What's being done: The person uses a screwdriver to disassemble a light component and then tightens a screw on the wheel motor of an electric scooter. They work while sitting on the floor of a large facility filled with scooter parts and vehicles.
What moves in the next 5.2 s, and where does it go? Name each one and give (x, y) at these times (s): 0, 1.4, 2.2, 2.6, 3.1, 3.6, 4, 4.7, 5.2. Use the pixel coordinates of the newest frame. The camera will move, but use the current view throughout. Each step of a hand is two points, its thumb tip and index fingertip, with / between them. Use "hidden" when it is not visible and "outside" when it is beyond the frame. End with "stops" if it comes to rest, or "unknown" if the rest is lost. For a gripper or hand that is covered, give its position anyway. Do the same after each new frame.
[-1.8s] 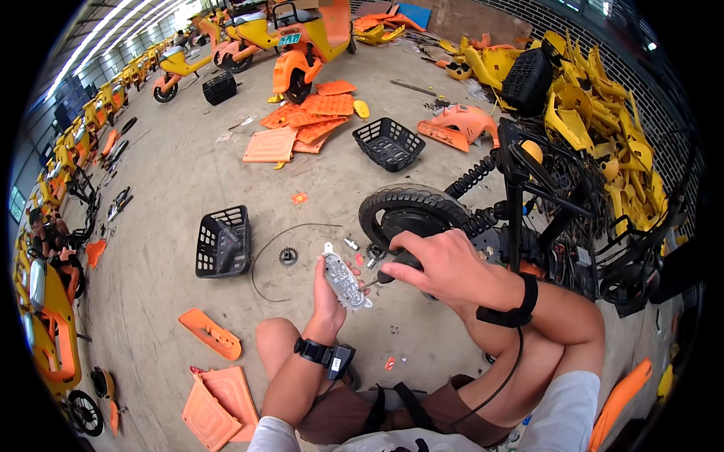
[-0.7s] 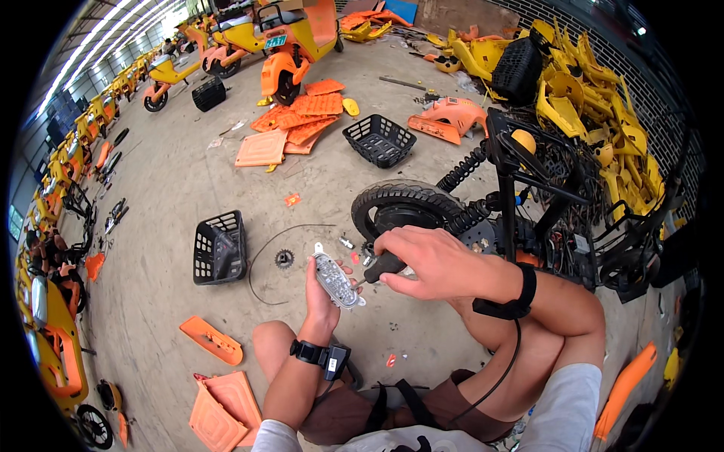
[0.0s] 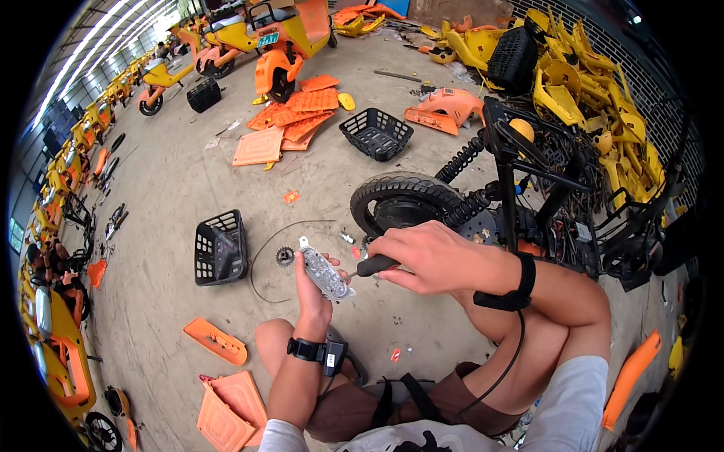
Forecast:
clear oval LED light unit: (325, 275) (331, 274) (332, 274) (328, 273) (322, 269) (315, 267) (312, 267) (311, 267) (318, 263)
black and red screwdriver: (369, 267) (376, 241) (361, 257) (358, 263) (356, 262) (359, 254) (361, 258) (359, 267) (365, 257)
left hand: (295, 253)/(326, 257) (292, 250)/(338, 250) (291, 249)/(339, 251) (288, 249)/(334, 252) (286, 250)/(325, 250) (278, 250)/(318, 247) (280, 254)/(316, 246) (277, 257)/(313, 244) (278, 250)/(318, 238)
right hand: (387, 279)/(380, 255) (391, 236)/(401, 217) (376, 260)/(386, 237) (377, 277)/(379, 252) (368, 273)/(375, 253) (377, 260)/(379, 232) (377, 258)/(381, 242) (381, 282)/(378, 260) (384, 261)/(384, 250)

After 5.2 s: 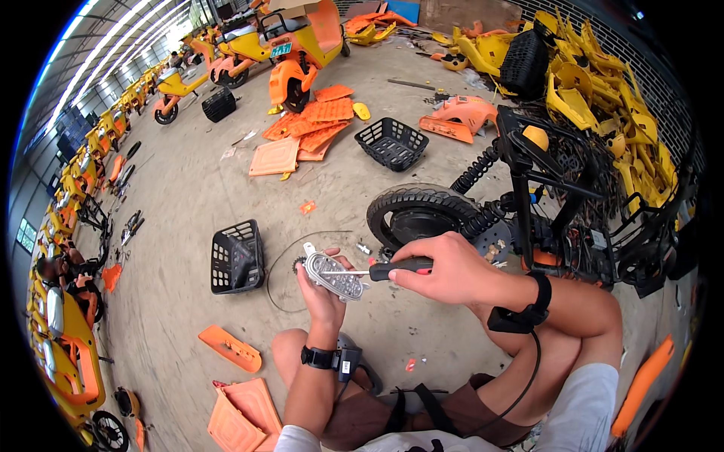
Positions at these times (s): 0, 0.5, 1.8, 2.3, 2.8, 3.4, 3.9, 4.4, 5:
clear oval LED light unit: (334, 276) (336, 283) (339, 280) (329, 283) (326, 286) (343, 285) (339, 291) (346, 292) (358, 297)
black and red screwdriver: (380, 271) (387, 260) (392, 261) (382, 271) (378, 268) (396, 269) (386, 269) (391, 254) (395, 249)
left hand: (295, 263)/(334, 251) (298, 264)/(338, 254) (315, 260)/(334, 251) (327, 266)/(327, 255) (330, 271)/(328, 261) (353, 280)/(347, 263) (345, 285)/(342, 270) (345, 280)/(346, 269) (342, 271)/(361, 271)
right hand: (399, 276)/(400, 264) (411, 270)/(407, 249) (411, 267)/(402, 256) (398, 281)/(388, 273) (392, 277)/(389, 267) (408, 274)/(409, 277) (400, 278)/(394, 260) (401, 254)/(398, 218) (404, 247)/(398, 208)

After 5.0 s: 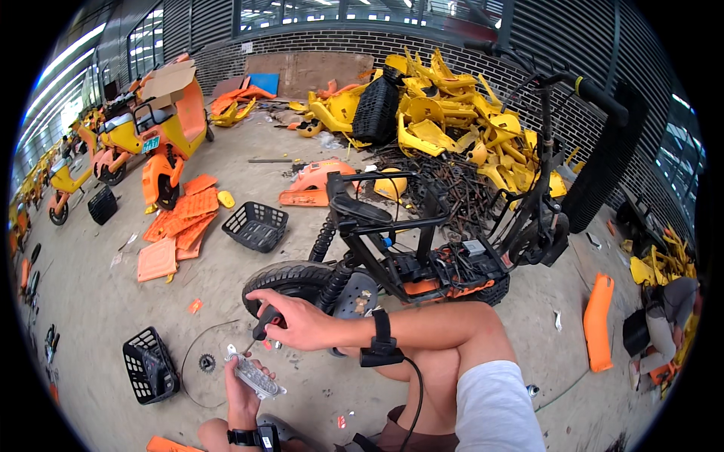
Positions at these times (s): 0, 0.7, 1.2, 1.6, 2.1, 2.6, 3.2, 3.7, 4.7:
clear oval LED light unit: (256, 376) (247, 373) (245, 374) (242, 375) (245, 375) (238, 376) (229, 378) (237, 374) (228, 375)
black and red screwdriver: (261, 330) (261, 353) (265, 358) (257, 361) (257, 365) (262, 361) (255, 359) (268, 357) (262, 363)
left hand: (234, 357)/(250, 354) (211, 357)/(241, 353) (210, 357)/(239, 354) (206, 359)/(236, 357) (208, 359)/(236, 357) (202, 362)/(228, 361) (193, 364)/(218, 362) (204, 358)/(231, 359) (194, 362)/(220, 362)
right hand: (268, 326)/(254, 295) (264, 344)/(255, 323) (265, 351)/(256, 332) (257, 351)/(250, 333) (264, 367)/(251, 353) (264, 360)/(262, 338) (256, 356)/(257, 333) (268, 357)/(270, 338) (264, 362)/(264, 343)

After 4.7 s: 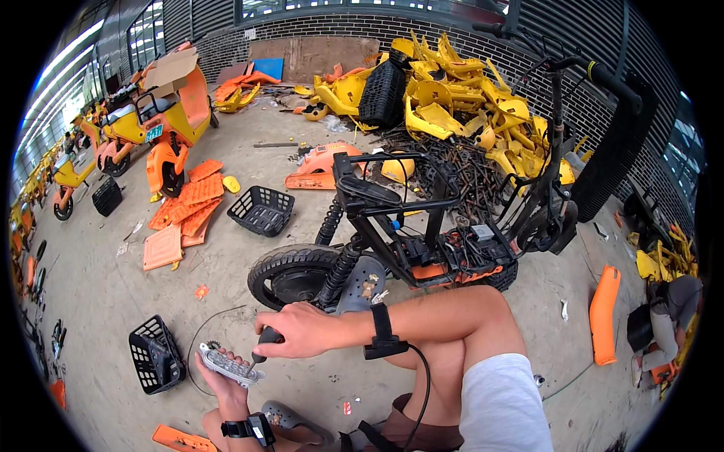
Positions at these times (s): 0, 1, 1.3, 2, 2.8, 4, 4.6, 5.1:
clear oval LED light unit: (230, 364) (233, 363) (233, 363) (234, 363) (234, 360) (243, 361) stops
black and red screwdriver: (261, 351) (260, 336) (261, 340) (263, 343) (269, 341) (260, 319) (254, 329) (260, 332)
left hand: (195, 352)/(221, 351) (197, 351)/(224, 347) (197, 351)/(226, 347) (196, 352)/(226, 349) (195, 349)/(227, 345) (204, 345)/(239, 340) (208, 346)/(241, 339) (211, 344)/(245, 337)
right hand: (263, 350)/(263, 330) (263, 328)/(271, 314) (265, 336)/(271, 319) (268, 344)/(269, 326) (276, 343)/(273, 325) (263, 311)/(273, 293) (257, 330)/(265, 310) (267, 336)/(270, 317)

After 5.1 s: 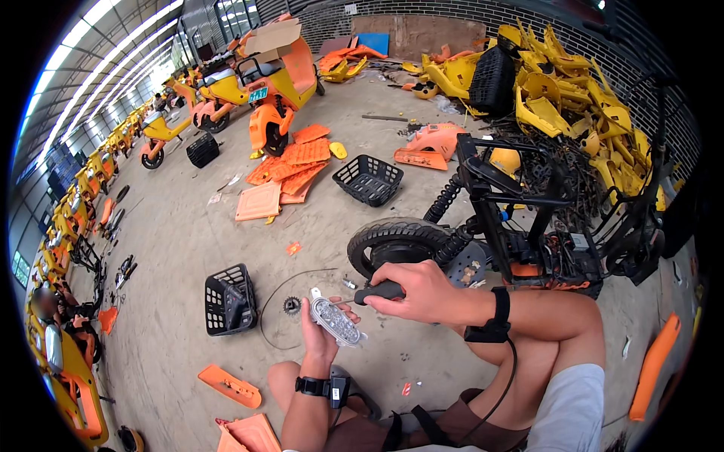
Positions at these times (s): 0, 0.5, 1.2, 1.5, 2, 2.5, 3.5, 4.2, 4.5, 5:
clear oval LED light unit: (336, 321) (324, 317) (333, 315) (334, 312) (334, 315) (322, 315) (310, 316) (316, 322) (331, 317) (336, 319)
black and red screwdriver: (366, 296) (363, 289) (359, 285) (364, 296) (359, 296) (355, 296) (347, 298) (336, 289) (360, 284) (393, 225)
left hand: (302, 299)/(339, 299) (294, 303)/(322, 290) (295, 301)/(331, 288) (297, 299)/(334, 287) (298, 299)/(334, 288) (290, 301)/(321, 290) (282, 302)/(304, 295) (291, 303)/(311, 303) (323, 306)/(328, 296) (332, 310)/(335, 299)
right hand: (372, 301)/(380, 283) (373, 283)/(381, 277) (374, 274)/(380, 259) (379, 290)/(385, 275) (371, 290)/(378, 275) (365, 295)/(370, 283) (358, 300)/(362, 289) (345, 291)/(349, 274) (368, 280)/(373, 271) (397, 241)/(393, 245)

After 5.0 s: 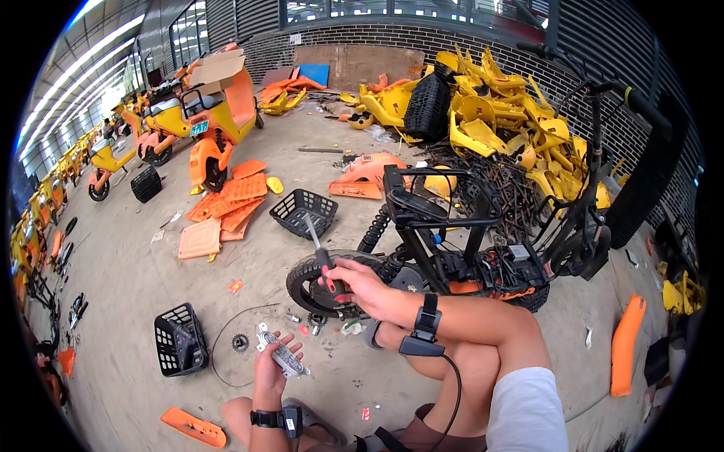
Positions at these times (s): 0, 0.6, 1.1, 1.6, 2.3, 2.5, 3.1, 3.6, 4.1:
black and red screwdriver: (324, 259) (344, 275) (350, 272) (346, 249) (358, 232) (370, 216) (384, 220) (382, 218) (365, 224)
right hand: (328, 274)/(325, 278) (338, 260)/(327, 278) (341, 260)/(333, 278) (339, 239)/(329, 256) (356, 212)/(324, 230) (372, 200)/(335, 215) (387, 205)/(357, 217) (385, 201)/(354, 217) (356, 209)/(320, 224)

